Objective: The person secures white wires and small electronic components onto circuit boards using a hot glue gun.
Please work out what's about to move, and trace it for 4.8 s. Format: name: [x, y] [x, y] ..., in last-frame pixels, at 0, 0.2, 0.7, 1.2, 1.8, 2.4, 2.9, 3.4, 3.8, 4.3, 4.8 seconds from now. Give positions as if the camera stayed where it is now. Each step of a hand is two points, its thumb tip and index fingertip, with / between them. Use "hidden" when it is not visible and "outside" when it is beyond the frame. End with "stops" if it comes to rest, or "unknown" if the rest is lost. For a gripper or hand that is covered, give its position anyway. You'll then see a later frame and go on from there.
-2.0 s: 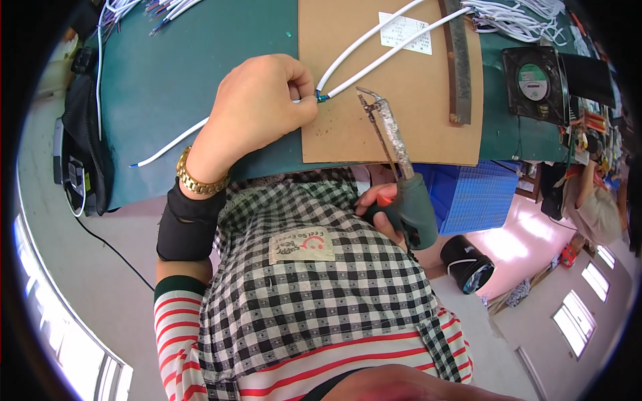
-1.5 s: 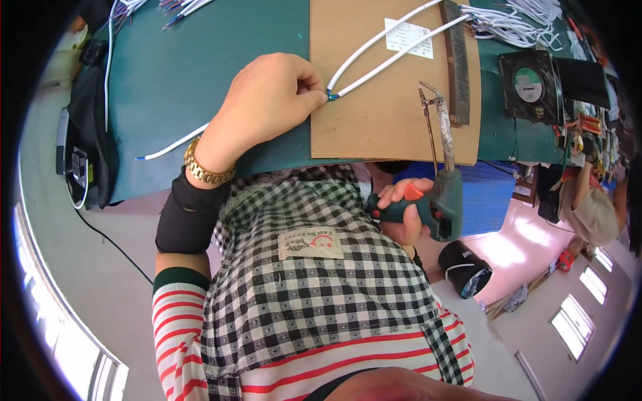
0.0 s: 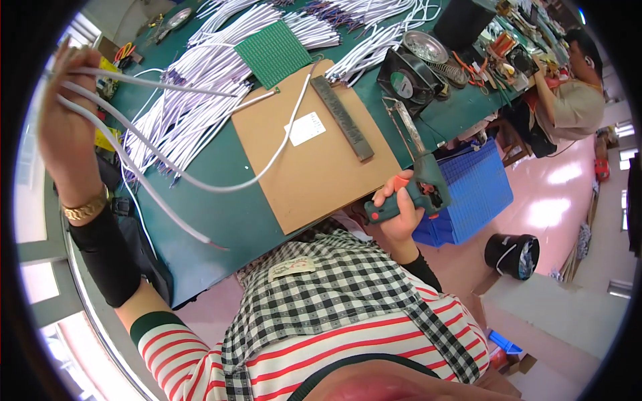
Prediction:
green soldering gun: [426, 178] [427, 177] [433, 183] [422, 195] [414, 195] [407, 189] [409, 182] [417, 183] [420, 174] [419, 177] [422, 184]
three-branch white cable assembly: [72, 88] [116, 124] outside [297, 31] [329, 58] hidden hidden hidden hidden hidden hidden
long white cable with small green board: [249, 102] [249, 102] [249, 102] [249, 102] [249, 102] [249, 102] [207, 158] [211, 153] [215, 148] [219, 144] [248, 198]
left hand: [73, 70]/[86, 45] [100, 85]/[118, 70] outside unknown
right hand: [401, 191]/[403, 173] [401, 189]/[401, 171] [398, 195]/[402, 176] [393, 201]/[398, 179] [379, 203]/[386, 181] [375, 202]/[379, 175] [382, 192]/[381, 168] [387, 186]/[390, 166] [390, 175]/[396, 159] [391, 177]/[397, 160] [395, 183]/[399, 165]

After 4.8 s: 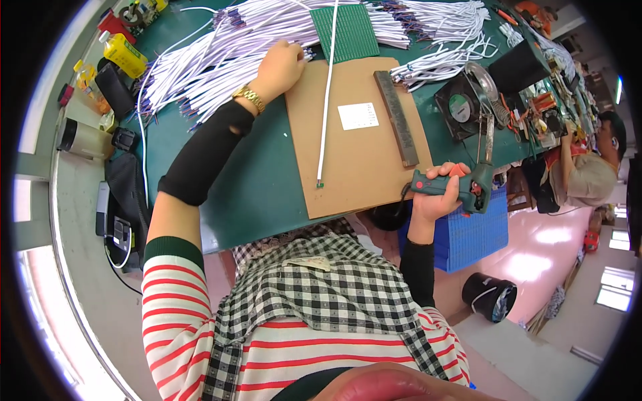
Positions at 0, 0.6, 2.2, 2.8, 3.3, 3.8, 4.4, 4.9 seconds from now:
green soldering gun: [478, 184] [479, 174] [399, 201] [403, 207] [400, 224] [389, 243] [381, 242] [378, 241]
short white wire: hidden [235, 161] [240, 184] [249, 182] [247, 179] [246, 178] [239, 165] [235, 162]
left hand: [300, 58]/[300, 54] [303, 163]/[300, 157] [303, 184]/[301, 178] [310, 185]/[301, 182] [310, 183]/[302, 179] [309, 179]/[299, 175] [301, 182]/[292, 178] [295, 180]/[287, 178]
right hand: [456, 177]/[461, 164] [460, 172]/[462, 159] [358, 213]/[369, 195] [366, 220]/[376, 205] [365, 236]/[375, 215] [361, 257]/[365, 239] [356, 259]/[360, 246] [352, 259]/[357, 248]

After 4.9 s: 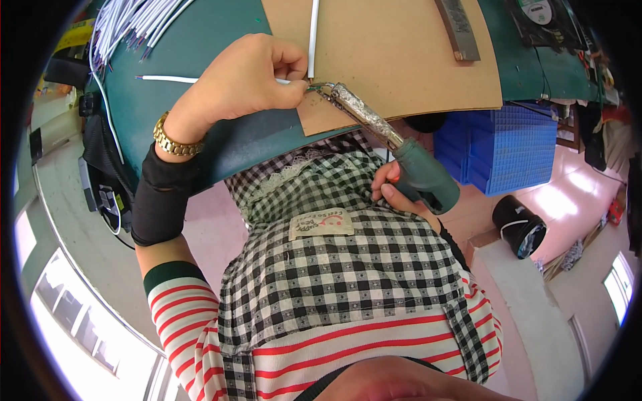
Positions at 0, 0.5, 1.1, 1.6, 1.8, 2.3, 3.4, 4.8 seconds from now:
green soldering gun: [419, 168] [425, 174] [418, 171] [418, 177] [417, 177] [418, 173] [455, 159] [464, 158]
long white cable with small green board: [314, 25] [314, 25] [314, 25] [314, 25] [314, 25] [314, 25] [314, 25] outside
short white wire: [197, 80] [196, 79] [194, 80] [194, 80] [194, 79] [197, 79] [204, 85] [159, 124]
left hand: [294, 85]/[280, 83] [290, 90]/[273, 83] [289, 92]/[269, 83] [290, 93]/[272, 84] [289, 95]/[274, 84] [291, 93]/[277, 82] [297, 90]/[279, 84] [257, 66]/[247, 55]
right hand: [383, 189]/[391, 176] [385, 190]/[394, 177] [383, 187]/[384, 181] [378, 187]/[377, 185] [378, 188]/[376, 185] [382, 186]/[380, 181] [406, 171]/[421, 148] [415, 170]/[429, 148]

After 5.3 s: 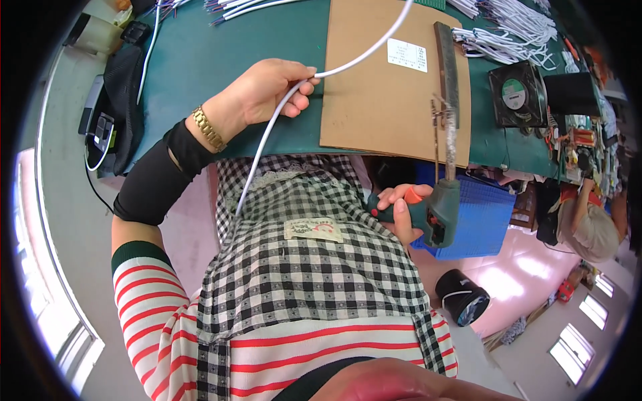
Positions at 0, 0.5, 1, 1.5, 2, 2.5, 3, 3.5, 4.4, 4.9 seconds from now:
green soldering gun: [443, 204] [441, 141] [422, 125] [395, 171] [377, 166] [377, 164] [388, 147] [402, 156] [415, 165] [433, 179]
long white cable with small green board: [389, 35] [398, 49] [373, 44] [371, 40] [370, 38] [372, 37] [373, 35] [373, 35] [377, 34] [394, 30]
short white wire: [264, 138] [279, 158] [231, 182] [230, 164] [267, 93] [270, 92] [268, 90] [254, 118] [234, 168] [264, 141]
left hand: [310, 67]/[312, 81] [324, 91]/[314, 87] [293, 95]/[292, 90] [286, 94]/[284, 95] [287, 92]/[282, 96] [285, 92]/[281, 92] [289, 91]/[283, 93] [288, 90]/[284, 92] [286, 93]/[281, 92] [314, 87]/[309, 85]
right hand: [396, 198]/[415, 181] [390, 149]/[405, 123] [375, 145]/[385, 117] [354, 181]/[359, 164] [339, 180]/[341, 173] [341, 182]/[342, 178] [354, 176]/[360, 173] [359, 179]/[364, 157] [372, 183]/[383, 160] [389, 190]/[401, 168]

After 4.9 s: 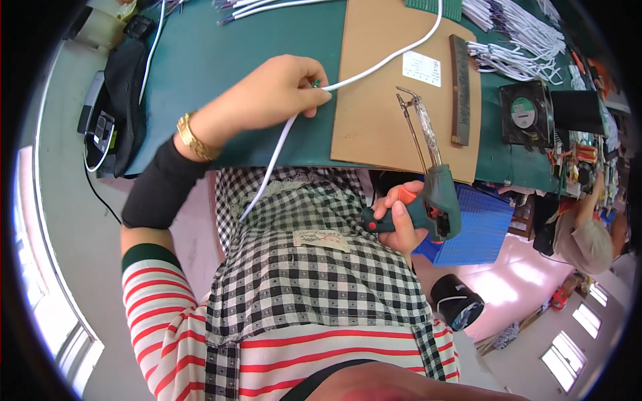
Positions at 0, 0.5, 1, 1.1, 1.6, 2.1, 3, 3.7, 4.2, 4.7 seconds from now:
green soldering gun: [439, 195] [461, 219] [475, 244] [474, 239] [461, 218] [460, 205] [449, 184] [397, 135] [394, 135] [386, 135]
long white cable with small green board: [413, 45] outside [447, 46] [358, 90] stops
short white wire: [275, 158] outside [348, 6] [279, 38] stops
short white wire: hidden hidden hidden hidden hidden hidden [152, 98] [175, 174] stops
left hand: [325, 98]/[319, 94] outside [279, 62]/[302, 63] [276, 43]/[306, 42] outside outside [213, 105]/[220, 92] [226, 121]/[221, 123] [237, 121]/[228, 130] [233, 114]/[225, 125]
right hand: [395, 205]/[408, 183] [422, 215]/[439, 199] [446, 229]/[466, 218] [444, 226]/[463, 213] [427, 215]/[441, 198] [422, 205]/[434, 185] [405, 192]/[420, 165] [356, 172]/[358, 136] [351, 173]/[355, 138] [344, 174]/[347, 140]

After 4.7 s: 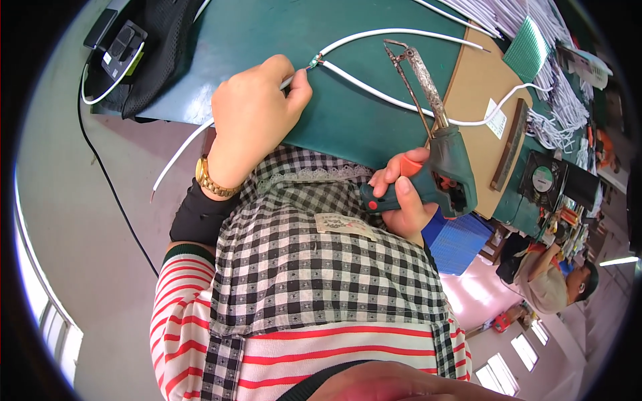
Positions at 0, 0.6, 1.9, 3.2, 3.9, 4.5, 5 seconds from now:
green soldering gun: [449, 162] [443, 98] [423, 80] [446, 136] [401, 33] stops
long white cable with small green board: [451, 122] [451, 122] [451, 122] [451, 122] [436, 113] [429, 108] [432, 111]
short white wire: [399, 30] [399, 30] [399, 30] [399, 30] [369, 16] [359, 20] [365, 20]
short white wire: [212, 122] [306, 135] [276, 102] [297, 65] [298, 58] [281, 62] [208, 80]
left hand: [300, 75]/[285, 82] [333, 124]/[325, 122] [299, 92]/[288, 93] [290, 69]/[283, 71] [293, 64]/[285, 63] [290, 60]/[279, 58] [294, 76]/[303, 62]
right hand: [400, 181]/[411, 149] [361, 120]/[387, 75] [374, 106]/[378, 74] [397, 159]/[407, 124] [348, 61]/[355, 33] [344, 69]/[349, 42] [349, 66]/[352, 41]

